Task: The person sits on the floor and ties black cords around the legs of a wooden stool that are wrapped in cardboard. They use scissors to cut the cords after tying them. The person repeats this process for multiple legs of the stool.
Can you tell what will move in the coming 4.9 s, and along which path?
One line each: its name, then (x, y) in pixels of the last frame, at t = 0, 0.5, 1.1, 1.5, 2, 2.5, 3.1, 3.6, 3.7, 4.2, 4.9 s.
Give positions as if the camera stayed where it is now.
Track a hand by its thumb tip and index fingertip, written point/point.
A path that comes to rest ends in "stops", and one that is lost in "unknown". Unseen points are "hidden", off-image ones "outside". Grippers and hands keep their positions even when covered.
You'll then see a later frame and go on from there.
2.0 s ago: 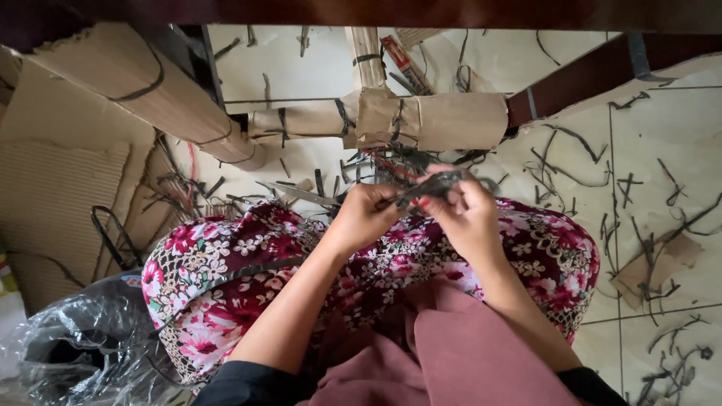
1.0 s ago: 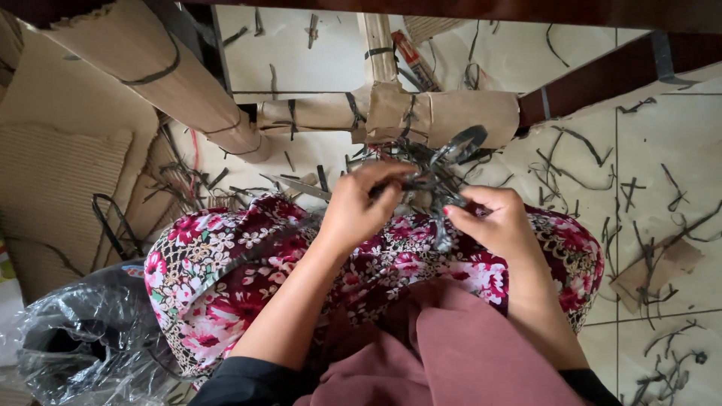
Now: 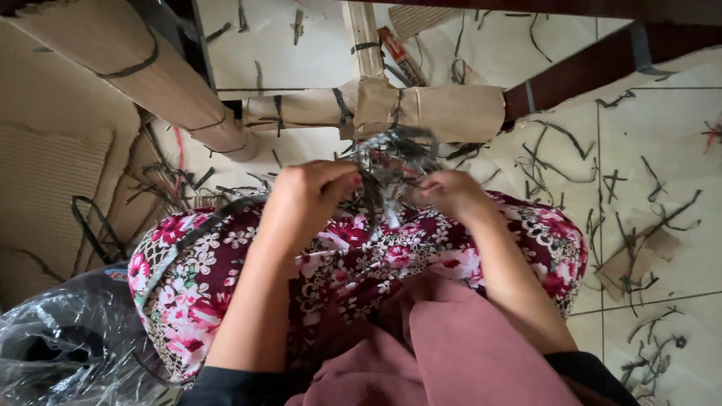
black-handled scissors: (323, 194) (333, 198) (451, 197) (424, 203) (425, 247) (375, 215) (428, 191) (481, 207) (471, 220) (433, 232) (430, 230)
long black plastic cord: (389, 164) (314, 162) (242, 142) (216, 140) (258, 159) (206, 175) (220, 153) (376, 148) (422, 142) (389, 155) (379, 176)
left hand: (344, 182)/(362, 171) (309, 170)/(328, 168) (251, 151)/(263, 164) (227, 163)/(225, 165) (261, 178)/(269, 186) (197, 226)/(194, 223) (177, 243)/(195, 239) (309, 215)/(291, 157) (328, 190)/(301, 109) (366, 177)/(374, 177) (373, 169)/(384, 194)
right hand: (420, 200)/(419, 194) (350, 214)/(357, 204) (462, 232)/(475, 203) (443, 231)/(445, 201) (491, 306)/(413, 289) (428, 229)/(369, 245) (453, 219)/(405, 221) (517, 244)/(454, 206) (513, 258)/(456, 253) (459, 301)/(414, 268) (475, 254)/(445, 264)

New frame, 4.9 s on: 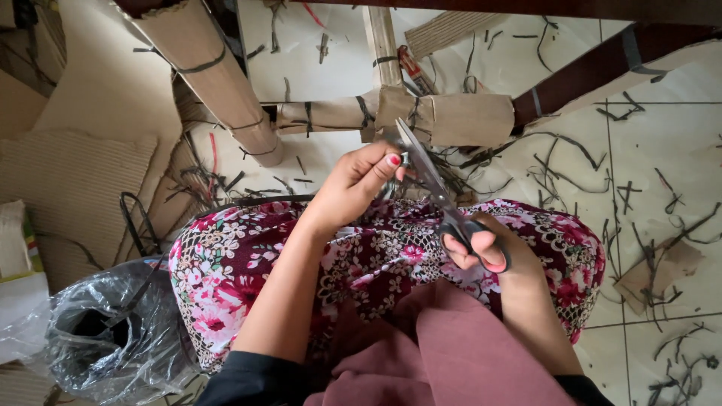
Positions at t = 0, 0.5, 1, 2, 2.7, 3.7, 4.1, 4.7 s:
black-handled scissors: (447, 205) (456, 157) (538, 141) (410, 209) (424, 197) (413, 209) (409, 217) (423, 204)
long black plastic cord: (400, 160) (359, 190) (415, 166) (368, 166) (380, 166) (365, 138) (362, 132) (388, 135)
left hand: (395, 153)/(404, 177) (416, 203)/(433, 149) (341, 181)/(351, 173) (392, 170)/(381, 159) (403, 175)/(389, 155) (368, 153)/(346, 115) (368, 147)/(347, 121) (390, 171)/(366, 148)
right hand: (490, 240)/(461, 255) (426, 194)/(438, 194) (515, 156)/(522, 152) (423, 247)/(420, 262) (422, 242)/(420, 251) (427, 252)/(435, 276) (421, 264)/(428, 263) (461, 240)/(430, 257)

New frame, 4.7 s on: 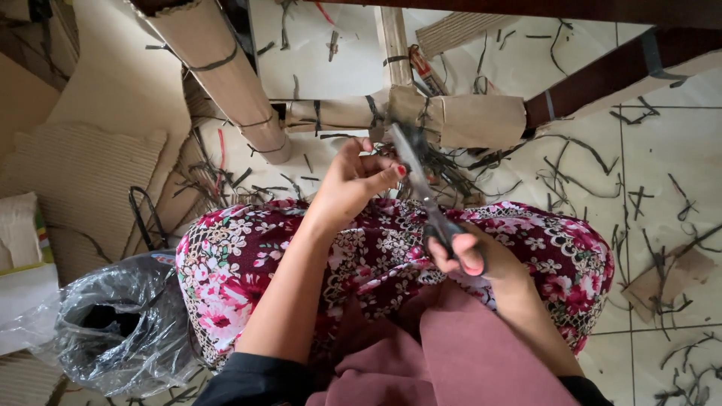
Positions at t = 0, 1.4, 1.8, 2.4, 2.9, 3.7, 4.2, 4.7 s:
short black cord strip: hidden (393, 198) (418, 223) (408, 195) (364, 183) (419, 187) (429, 192) (420, 191)
left hand: (398, 172)/(375, 147) (382, 199)/(376, 205) (412, 182)/(411, 186) (418, 177)/(411, 179) (352, 201)/(353, 200) (421, 205)/(417, 191) (429, 190)/(429, 171) (425, 188)/(421, 180)
right hand: (468, 243)/(436, 258) (393, 198)/(397, 191) (413, 234)/(416, 231) (435, 198)/(437, 197) (368, 192)/(370, 182) (423, 191)/(422, 188) (424, 187)/(426, 185) (421, 182)/(425, 172)

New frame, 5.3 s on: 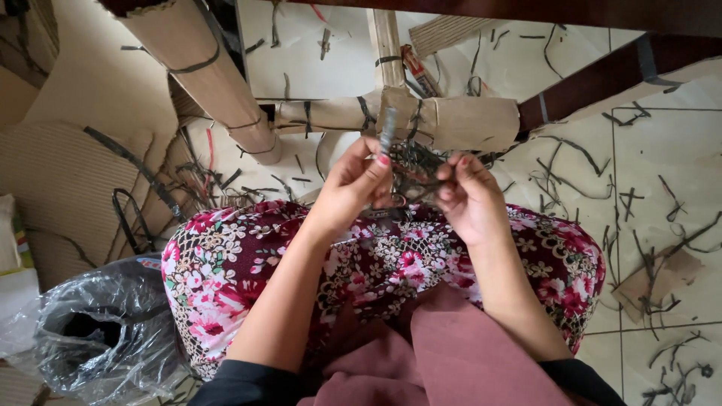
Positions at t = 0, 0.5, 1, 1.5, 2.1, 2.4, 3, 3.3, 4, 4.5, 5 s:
short black cord strip: (406, 169) (389, 232) (416, 169) (418, 181) (417, 179) (421, 176) (423, 177) (423, 175) (562, 143) (485, 216) (482, 171)
left hand: (381, 157)/(385, 158) (385, 250)/(385, 251) (414, 174)/(411, 175) (421, 176)/(421, 183) (414, 180)/(412, 178) (417, 183)/(418, 173) (417, 183)/(416, 177) (412, 181)/(415, 179) (337, 213)/(332, 212) (452, 237)/(464, 180) (457, 227)/(445, 180)
right hand: (463, 162)/(453, 165) (490, 95)/(483, 96) (437, 183)/(437, 174) (420, 185)/(421, 188) (413, 184)/(419, 185) (427, 184)/(426, 184) (427, 184)/(427, 179) (427, 182)/(429, 180) (549, 145)/(546, 144) (491, 233)/(475, 235) (484, 181)/(471, 186)

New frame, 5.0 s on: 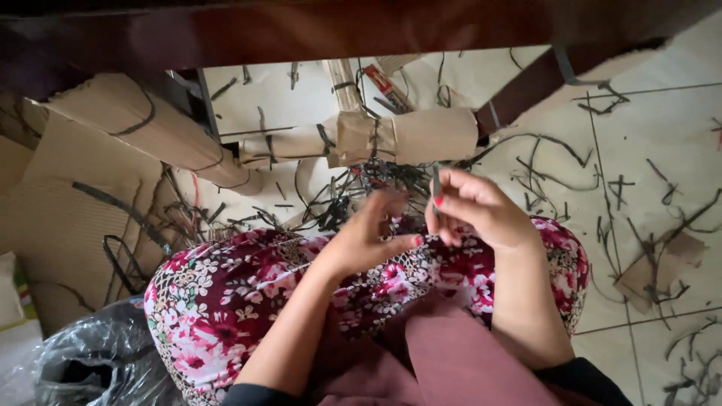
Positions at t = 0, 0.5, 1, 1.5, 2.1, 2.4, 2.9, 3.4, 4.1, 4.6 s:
short black cord strip: (437, 189) (426, 155) (440, 163) (425, 181) (436, 175) (443, 172) (452, 159) (457, 146) (453, 146) (448, 149)
left hand: (422, 245)/(409, 199) (433, 155)/(441, 171) (435, 170)/(443, 173) (432, 184)/(427, 183) (436, 171)/(442, 181) (442, 178)/(443, 178) (436, 199)/(446, 193) (442, 158)/(454, 149) (447, 163)/(428, 111) (434, 171)/(411, 119)
right hand: (439, 199)/(429, 204) (421, 151)/(436, 131) (436, 124)/(457, 116) (408, 172)/(433, 116) (411, 173)/(439, 138) (449, 150)/(430, 128) (457, 153)/(447, 154) (473, 156)/(459, 153) (451, 151)/(450, 147) (448, 150)/(445, 154)

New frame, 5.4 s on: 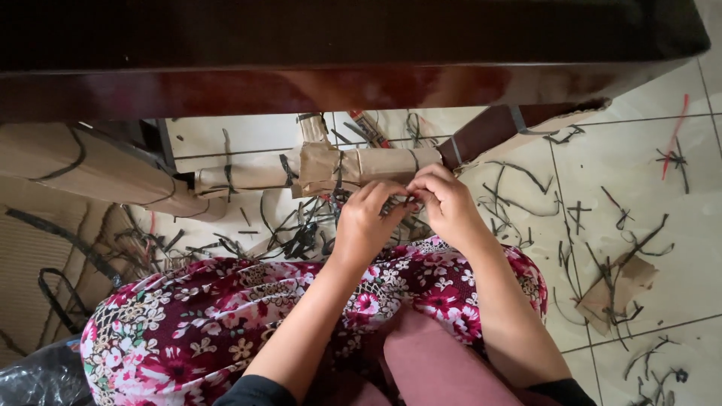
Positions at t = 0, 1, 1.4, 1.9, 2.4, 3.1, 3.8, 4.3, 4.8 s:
short black cord strip: (411, 192) (394, 181) (396, 149) (404, 166) (407, 173) (405, 164) stops
left hand: (414, 203)/(407, 192) (401, 212)/(399, 216) (395, 168)/(391, 149) (400, 166)/(390, 145) (406, 161)/(403, 156) (400, 154)/(395, 159) (397, 173)/(396, 128) (393, 172)/(388, 135) (399, 171)/(402, 158)
right hand: (414, 187)/(410, 193) (406, 138)/(411, 146) (400, 138)/(404, 138) (415, 189)/(413, 178) (405, 182)/(405, 182) (424, 179)/(413, 186) (405, 156)/(416, 159) (405, 160)/(400, 158) (405, 166)/(402, 162)

